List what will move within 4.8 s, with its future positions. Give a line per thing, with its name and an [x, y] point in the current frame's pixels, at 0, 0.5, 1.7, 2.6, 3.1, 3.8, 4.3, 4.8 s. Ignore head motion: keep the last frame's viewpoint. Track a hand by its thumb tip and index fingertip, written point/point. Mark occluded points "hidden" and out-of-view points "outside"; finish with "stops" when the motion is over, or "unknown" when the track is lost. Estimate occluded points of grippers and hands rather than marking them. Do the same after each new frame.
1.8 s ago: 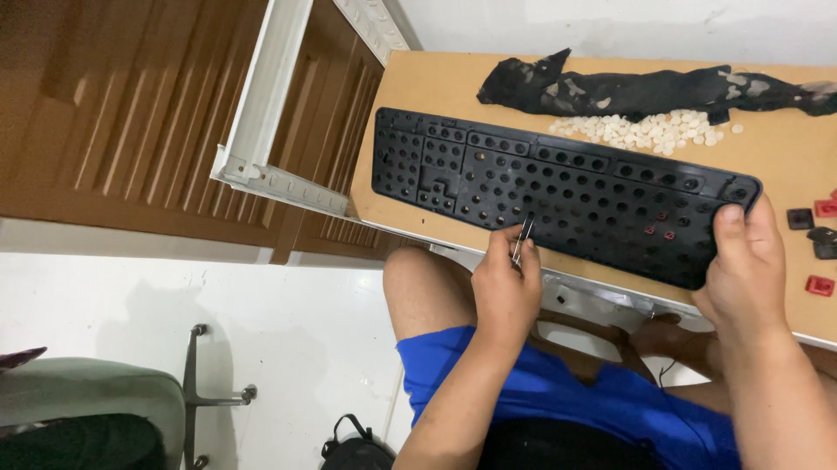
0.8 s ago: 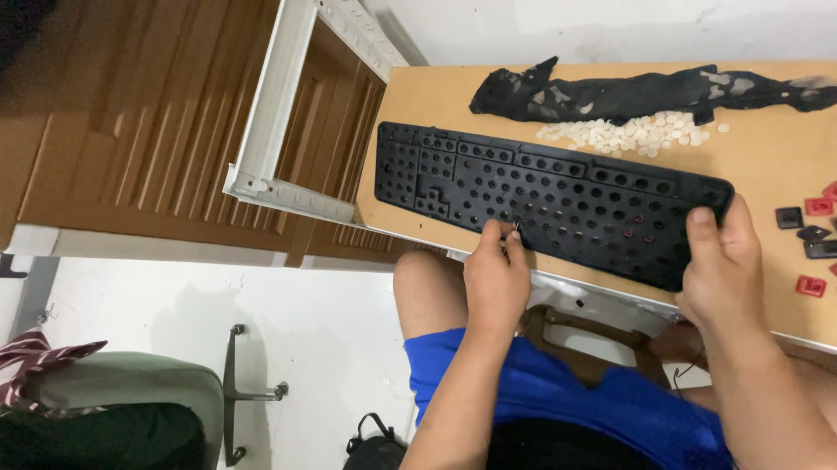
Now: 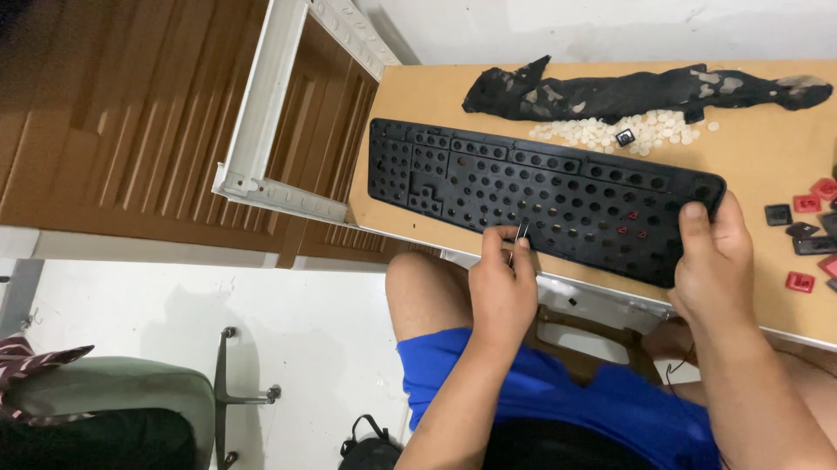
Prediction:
metal tweezers: [518, 239] [517, 237] [533, 241] [538, 237] [539, 237] [555, 240] [563, 235] [563, 235]
left hand: [521, 243]/[518, 237] [522, 239]/[520, 242] [537, 245]/[533, 239] [535, 245]/[535, 239] [537, 245]/[536, 242] [561, 244]/[550, 235] [571, 243]/[559, 231] [569, 238]/[568, 226]

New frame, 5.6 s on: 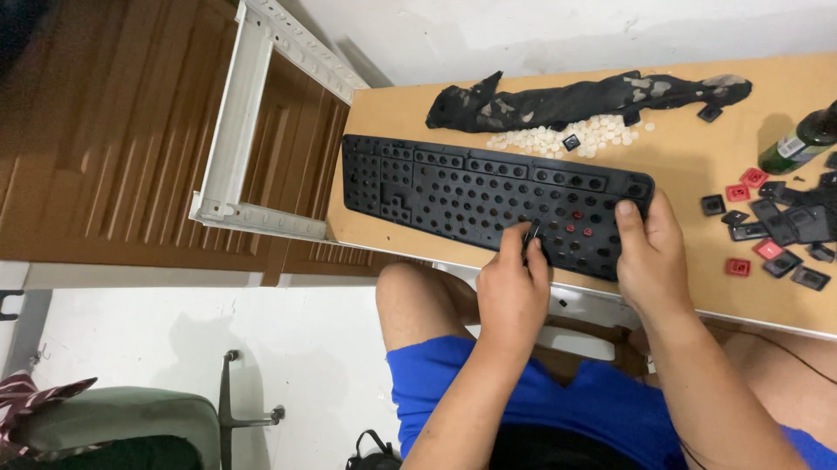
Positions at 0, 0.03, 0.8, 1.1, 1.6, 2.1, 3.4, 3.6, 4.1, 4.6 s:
right hand: [626, 201]/[619, 188] [626, 201]/[619, 188] [626, 201]/[617, 189] [627, 201]/[617, 192] [627, 200]/[617, 190] [627, 198]/[620, 186] [601, 215]/[600, 192] [601, 213]/[600, 191] [600, 212]/[601, 187] [604, 210]/[604, 180]

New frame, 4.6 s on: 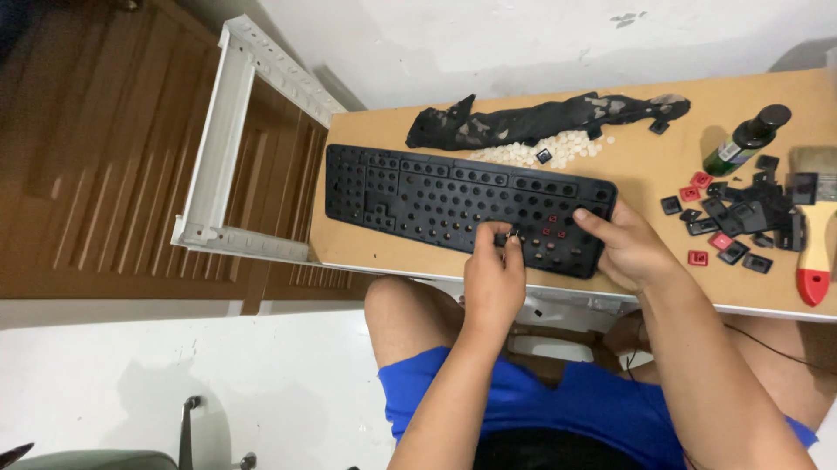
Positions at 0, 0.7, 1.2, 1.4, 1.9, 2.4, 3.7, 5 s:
black keyboard top shell: [466, 208] [456, 215] [448, 197] [447, 194] [448, 192] stops
metal tweezers: [507, 240] [505, 280] [498, 276] [497, 273] [502, 268] [509, 264] [518, 270] hidden
left hand: [509, 242]/[508, 235] [508, 288]/[502, 273] [500, 275]/[496, 264] [499, 272]/[495, 261] [503, 268]/[500, 257] [506, 263]/[508, 255] [517, 276]/[516, 260] [521, 273]/[521, 256]
right hand: [580, 213]/[576, 186] [558, 261]/[554, 237] [536, 254]/[534, 239] [534, 251]/[534, 236] [535, 250]/[536, 233] [539, 250]/[540, 230] [545, 246]/[543, 226] [542, 242]/[542, 223]

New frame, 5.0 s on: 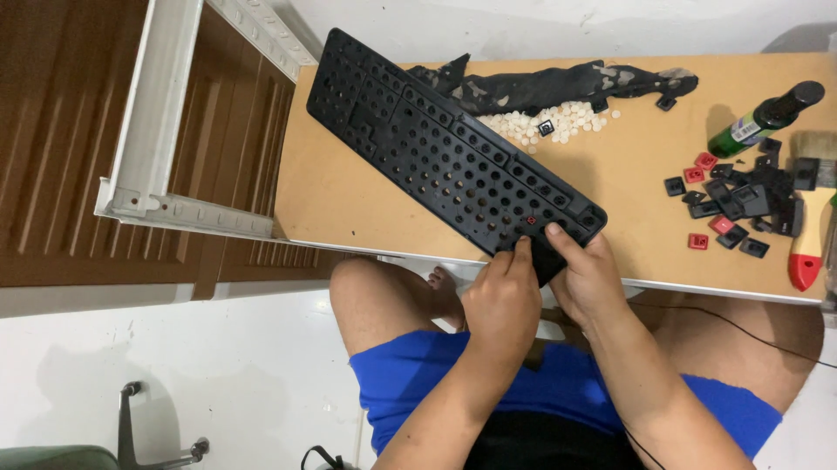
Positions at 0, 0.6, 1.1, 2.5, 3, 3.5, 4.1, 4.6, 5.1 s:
black keyboard top shell: [450, 159] [450, 165] [455, 161] [435, 215] [493, 214] [468, 213] [490, 210] stops
metal tweezers: hidden [453, 258] [452, 242] hidden [428, 313] [394, 264] [421, 249] stops
left hand: [522, 256]/[524, 238] [472, 254]/[462, 269] [477, 232]/[472, 232] [480, 300]/[464, 269] [453, 311]/[445, 302] [399, 263]/[384, 235] [424, 249]/[419, 235] [424, 248]/[419, 234] [428, 249]/[426, 240]
right hand: [547, 222]/[547, 201] [552, 220]/[548, 201] [566, 203]/[558, 192] [654, 301]/[590, 258] [610, 221]/[612, 191] [538, 346]/[524, 358] [602, 224]/[602, 181] [602, 225]/[616, 178] [601, 228]/[611, 182]

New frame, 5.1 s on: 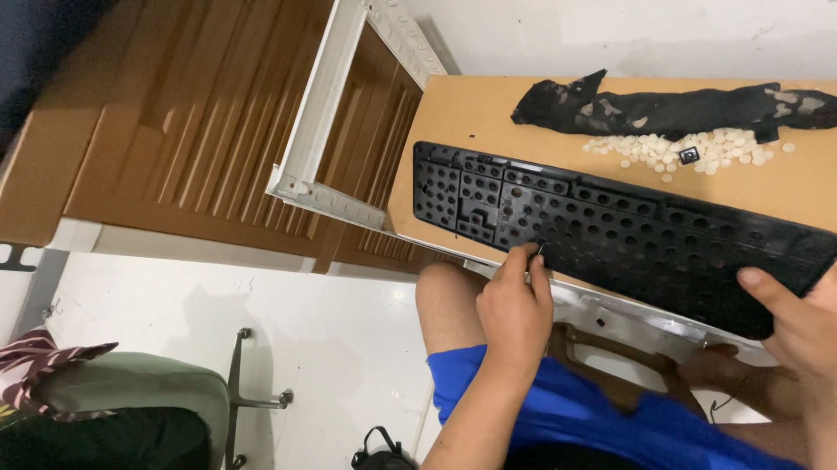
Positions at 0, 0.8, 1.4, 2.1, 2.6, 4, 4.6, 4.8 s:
metal tweezers: [534, 257] [538, 251] [532, 252] [544, 246] [541, 244] [549, 240] [515, 233] [518, 231]
left hand: [536, 261]/[535, 253] [539, 253]/[537, 251] [536, 253]/[533, 249] [550, 247]/[546, 236] [548, 246]/[544, 235] [556, 243]/[552, 239] [520, 235]/[517, 227] [523, 233]/[519, 225]
right hand: [747, 271]/[770, 220] [742, 265]/[741, 238] [749, 258]/[747, 229] [748, 259]/[746, 229] [749, 260]/[747, 229] [752, 257]/[753, 227] [748, 256]/[745, 230] [748, 258]/[744, 229]

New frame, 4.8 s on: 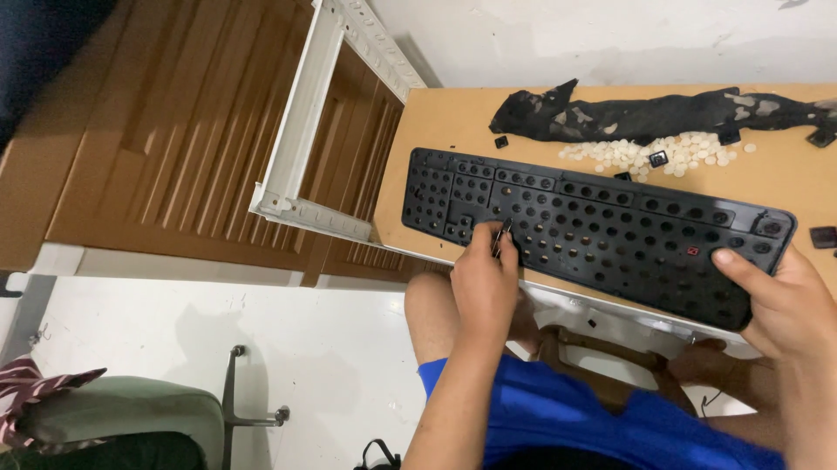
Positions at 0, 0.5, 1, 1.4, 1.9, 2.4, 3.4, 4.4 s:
metal tweezers: [500, 238] [500, 236] [507, 231] [502, 234] [507, 227] [511, 223] [514, 221] [507, 235]
left hand: [505, 239]/[501, 232] [504, 238]/[500, 233] [509, 234]/[504, 235] [505, 239]/[501, 238] [512, 226]/[507, 221] [515, 225]/[510, 220] [517, 227]/[514, 217] [513, 238]/[507, 231]

